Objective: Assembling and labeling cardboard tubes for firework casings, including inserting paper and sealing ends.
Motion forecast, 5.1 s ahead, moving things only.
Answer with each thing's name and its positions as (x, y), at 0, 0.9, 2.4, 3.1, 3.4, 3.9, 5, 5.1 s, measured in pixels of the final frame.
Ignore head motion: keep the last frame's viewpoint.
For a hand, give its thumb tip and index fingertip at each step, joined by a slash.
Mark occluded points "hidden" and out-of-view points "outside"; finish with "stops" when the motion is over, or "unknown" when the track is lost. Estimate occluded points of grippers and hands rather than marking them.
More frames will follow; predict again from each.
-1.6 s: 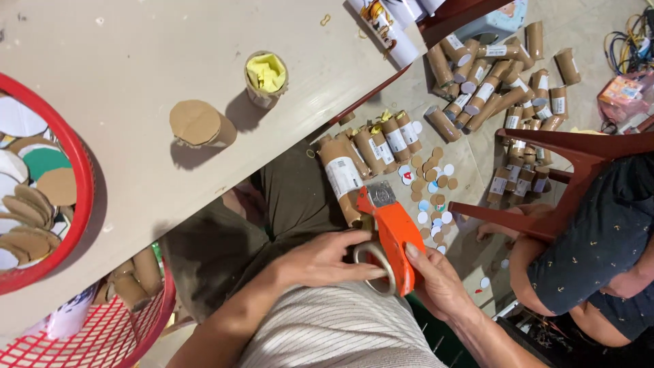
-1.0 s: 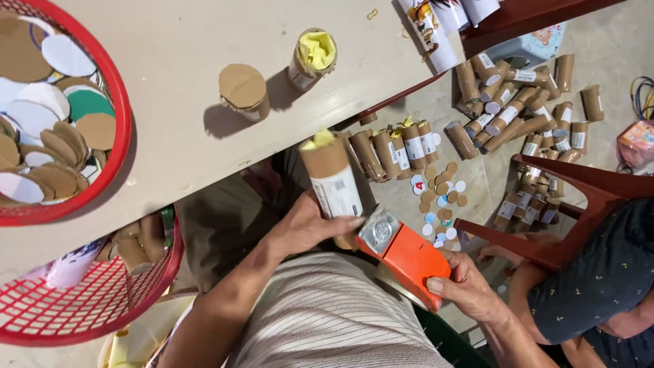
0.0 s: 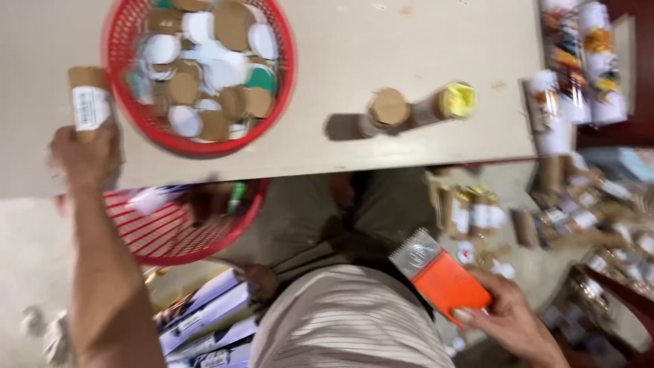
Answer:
orange tape dispenser: (441, 278) (418, 261) (420, 169) (424, 214) (437, 229) (434, 227) (433, 169) (434, 167)
wide cardboard tube with barcode label: (91, 105) (103, 117) stops
cardboard tube with brown end cap: (384, 112) (384, 112) (384, 112) (383, 137) (383, 130) (384, 125) stops
left hand: (108, 129)/(81, 134) (387, 215)/(386, 224) (363, 98)/(342, 59) (369, 157)/(400, 115) (361, 160)/(394, 84) (399, 177)/(396, 203) (387, 114)/(367, 66) (411, 143)/(391, 88)
right hand: (459, 311)/(455, 280) (431, 297)/(427, 266) (421, 167)/(431, 186) (429, 217)/(452, 234) (455, 243)/(453, 240) (455, 251)/(452, 241) (439, 174)/(448, 191) (436, 173)/(449, 193)

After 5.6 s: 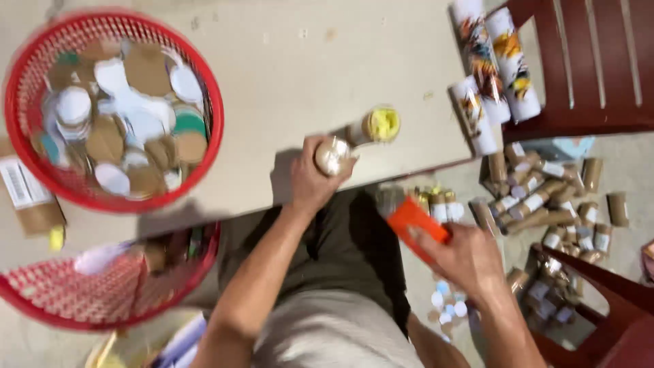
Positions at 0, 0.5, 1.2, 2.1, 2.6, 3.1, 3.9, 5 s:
orange tape dispenser: (413, 221) (400, 235) (390, 246) (387, 238) (384, 243) (384, 243) (378, 236) (376, 234)
cardboard tube with brown end cap: (331, 157) (275, 143) (287, 129) (277, 137) stops
brown cardboard disc: hidden hidden hidden (146, 160) (261, 132) (283, 124) (287, 131) (275, 136)
left hand: (356, 161)/(327, 136) (293, 154)/(252, 102) (334, 119)/(305, 109) (168, 172)/(142, 146) (273, 149)/(249, 113) (297, 145)/(279, 111) (302, 151)/(281, 114) (269, 151)/(298, 158)
right hand: (412, 232)/(437, 240) (405, 241)/(417, 248) (395, 248)/(412, 256) (392, 244)/(406, 250) (389, 247)/(403, 253) (390, 249)/(403, 252) (384, 244)/(396, 245) (396, 248)/(402, 237)

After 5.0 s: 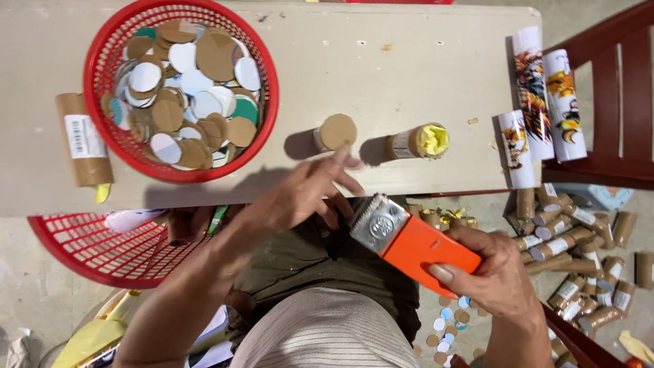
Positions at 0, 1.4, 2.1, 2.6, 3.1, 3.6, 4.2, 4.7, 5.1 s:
orange tape dispenser: (415, 245) (382, 186) (400, 216) (415, 237) (398, 235) (414, 239) (414, 234) (404, 238) (405, 225)
cardboard tube with brown end cap: (332, 135) (332, 135) (346, 128) (298, 146) (285, 162) (330, 154) (336, 146) stops
brown cardboard disc: (337, 132) (337, 132) (350, 126) (269, 149) (259, 180) (332, 152) (340, 144) stops
left hand: (336, 145)/(353, 157) (323, 112)/(301, 81) (339, 146)/(363, 91) (345, 173)/(350, 169) (282, 199)/(262, 166) (335, 170)/(340, 131) (348, 173)/(343, 111) (354, 193)/(364, 199) (321, 141)/(321, 153)
right hand: (435, 263)/(439, 253) (381, 186)/(392, 201) (401, 217)/(416, 233) (429, 257)/(430, 251) (412, 252)/(413, 247) (427, 253)/(424, 248) (428, 249)/(425, 246) (421, 258)/(421, 254) (414, 245)/(417, 238)

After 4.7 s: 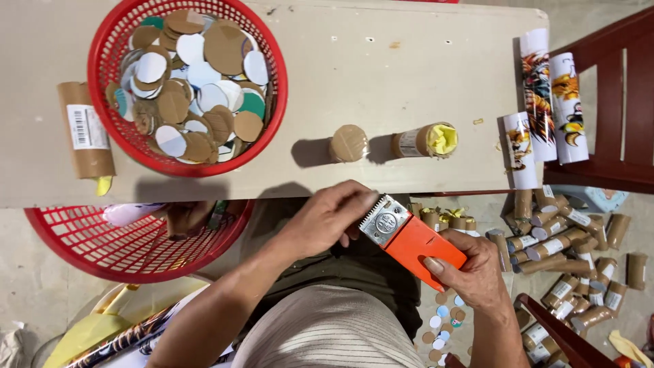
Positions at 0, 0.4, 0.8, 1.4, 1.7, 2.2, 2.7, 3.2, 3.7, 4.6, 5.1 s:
orange tape dispenser: (411, 239) (413, 226) (405, 205) (395, 199) (412, 193) (404, 238) (438, 293) (440, 301) (420, 284) (406, 267) (401, 271)
cardboard tube with brown end cap: (346, 145) (346, 145) (346, 145) (352, 151) (347, 136) (350, 140) (402, 202) outside hidden hidden hidden
cardboard tube stuffed with yellow paper: (425, 141) (425, 141) (425, 141) (425, 141) (425, 141) (425, 141) (425, 141) (425, 141) (432, 144) (346, 137) (346, 137)
brown cardboard disc: (349, 143) (349, 143) (349, 143) (355, 149) (349, 133) (353, 138) (404, 163) hidden hidden hidden hidden
left hand: (364, 192)/(373, 198) (332, 139)/(332, 151) (331, 106)/(325, 123) (380, 161)/(360, 124) (371, 143)/(358, 117) (375, 143)/(350, 121) (427, 193)/(415, 181) (559, 281)/(554, 237) (442, 184)/(431, 117) (244, 141)/(214, 106) (217, 127)/(186, 93)
right hand: (429, 259)/(428, 255) (422, 246)/(424, 239) (413, 219)/(421, 228) (395, 202)/(407, 211) (398, 220)/(430, 228) (407, 249)/(423, 258) (435, 292)/(469, 316) (431, 295)/(438, 285) (425, 283)/(431, 287) (417, 271)/(426, 276) (409, 274)/(417, 280)

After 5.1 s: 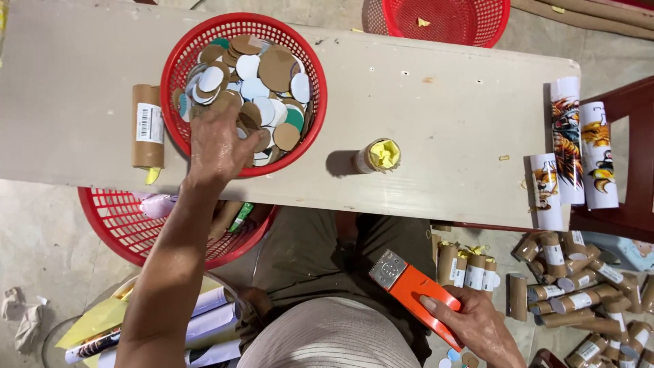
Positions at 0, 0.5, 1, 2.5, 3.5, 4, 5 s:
orange tape dispenser: (416, 293) (417, 294) (415, 291) (410, 281) (408, 282) (406, 282) (416, 258)
cardboard disc with green printed side: (248, 118) (397, 155) (394, 149) (394, 144) (397, 153) stops
left hand: (263, 135)/(242, 104) (397, 175)/(390, 139) (392, 171)/(386, 136) (383, 164)/(382, 156) (383, 144)/(382, 138) (385, 143)/(380, 138) (381, 209)/(380, 219)
right hand: (425, 296)/(432, 305) (425, 302)/(428, 302) (424, 299)/(429, 299) (418, 290)/(428, 292) (417, 292)/(425, 300) (415, 292)/(421, 299) (428, 281)/(433, 269)

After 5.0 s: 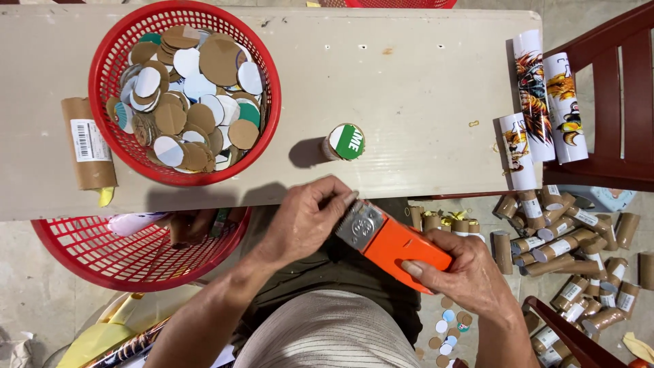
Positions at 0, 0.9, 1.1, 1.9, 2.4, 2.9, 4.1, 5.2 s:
orange tape dispenser: (394, 244) (416, 204) (431, 210) (429, 200) (398, 186) (404, 168) (418, 226) (404, 234)
cardboard tube stuffed with yellow paper: (341, 144) (341, 144) (341, 144) (341, 144) (341, 144) (362, 143) (352, 146) (352, 146)
cardboard disc with green printed side: (347, 141) (347, 141) (347, 141) (347, 141) (347, 141) (368, 138) (357, 142) (357, 142)
left hand: (351, 199)/(353, 209) (334, 119)/(338, 96) (316, 107)/(318, 83) (323, 115)/(319, 91) (342, 134)/(341, 119) (380, 144)/(362, 114) (371, 191)/(376, 207) (359, 196)/(369, 203)
right hand: (409, 265)/(414, 251) (427, 218)/(430, 213) (441, 216)/(445, 214) (436, 208)/(445, 206) (400, 189)/(427, 193) (393, 176)/(431, 188) (433, 244)/(437, 240) (417, 256)/(422, 236)

